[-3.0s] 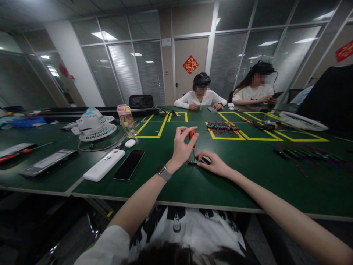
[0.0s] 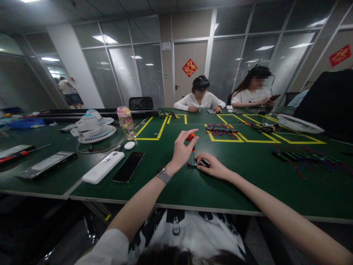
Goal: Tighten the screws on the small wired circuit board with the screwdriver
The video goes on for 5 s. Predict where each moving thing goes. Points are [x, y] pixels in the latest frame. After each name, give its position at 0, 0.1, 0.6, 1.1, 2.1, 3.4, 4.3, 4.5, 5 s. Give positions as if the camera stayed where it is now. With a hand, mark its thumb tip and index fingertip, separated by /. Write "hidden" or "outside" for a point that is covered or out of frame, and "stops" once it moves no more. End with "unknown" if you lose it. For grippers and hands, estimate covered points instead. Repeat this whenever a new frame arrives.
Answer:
left hand: [197, 137]/[198, 131] [195, 136]/[198, 130] [192, 135]/[195, 129] [197, 137]/[198, 132] [196, 137]/[197, 131] [189, 135]/[194, 127] [193, 135]/[195, 129] [189, 135]/[194, 127] [189, 135]/[194, 127]

